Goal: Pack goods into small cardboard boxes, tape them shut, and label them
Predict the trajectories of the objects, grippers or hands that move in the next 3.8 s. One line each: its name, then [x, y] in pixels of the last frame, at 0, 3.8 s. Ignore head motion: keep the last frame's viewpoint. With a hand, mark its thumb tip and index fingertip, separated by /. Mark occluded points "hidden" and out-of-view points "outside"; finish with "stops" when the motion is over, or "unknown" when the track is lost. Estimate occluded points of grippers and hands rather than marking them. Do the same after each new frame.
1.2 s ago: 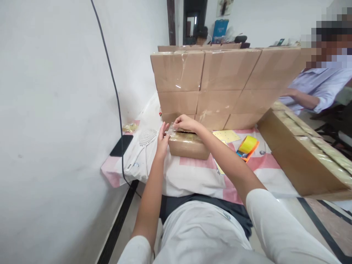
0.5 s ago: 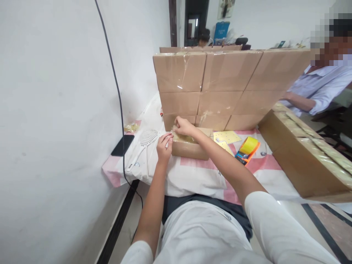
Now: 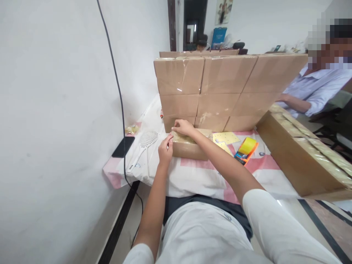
small taped cardboard box: [191, 145] [335, 192]
left hand: [171, 141]/[173, 136] [200, 153]/[202, 161]
right hand: [172, 130]/[175, 128] [325, 203]/outside

